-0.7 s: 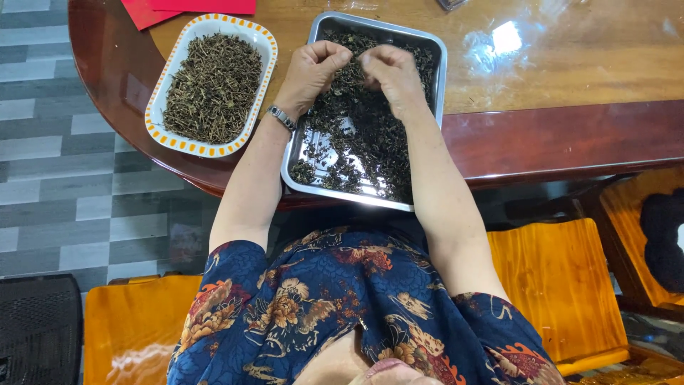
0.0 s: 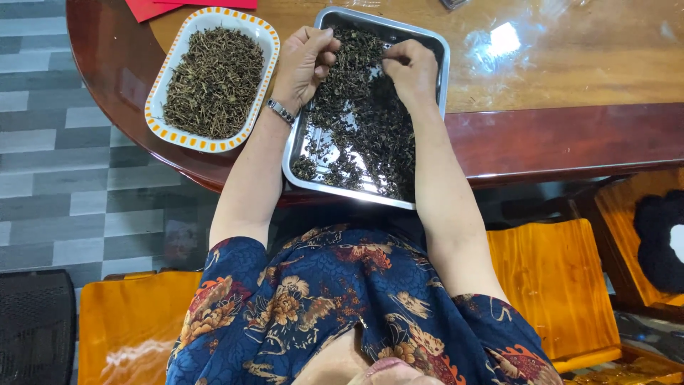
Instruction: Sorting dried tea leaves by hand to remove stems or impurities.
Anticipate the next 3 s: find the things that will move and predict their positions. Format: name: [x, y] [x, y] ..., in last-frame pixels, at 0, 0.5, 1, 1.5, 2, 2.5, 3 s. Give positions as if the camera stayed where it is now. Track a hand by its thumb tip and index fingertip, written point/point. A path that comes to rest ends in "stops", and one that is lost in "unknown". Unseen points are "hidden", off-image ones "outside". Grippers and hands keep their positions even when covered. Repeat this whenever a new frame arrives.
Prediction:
dried tea leaf with stem: hidden [369, 76] [361, 59] hidden hidden hidden hidden
left hand: [333, 32]/[324, 39] [332, 36]/[335, 32] [361, 65]/[362, 47] [324, 26]/[319, 36] [321, 40]/[330, 35] [342, 42]/[340, 43] [335, 35]/[335, 36]
right hand: [383, 62]/[383, 55] [369, 79]/[364, 80] [364, 64]/[360, 63] [336, 80]/[328, 59] [365, 50]/[358, 54] [385, 33]/[364, 47] [337, 86]/[333, 68]

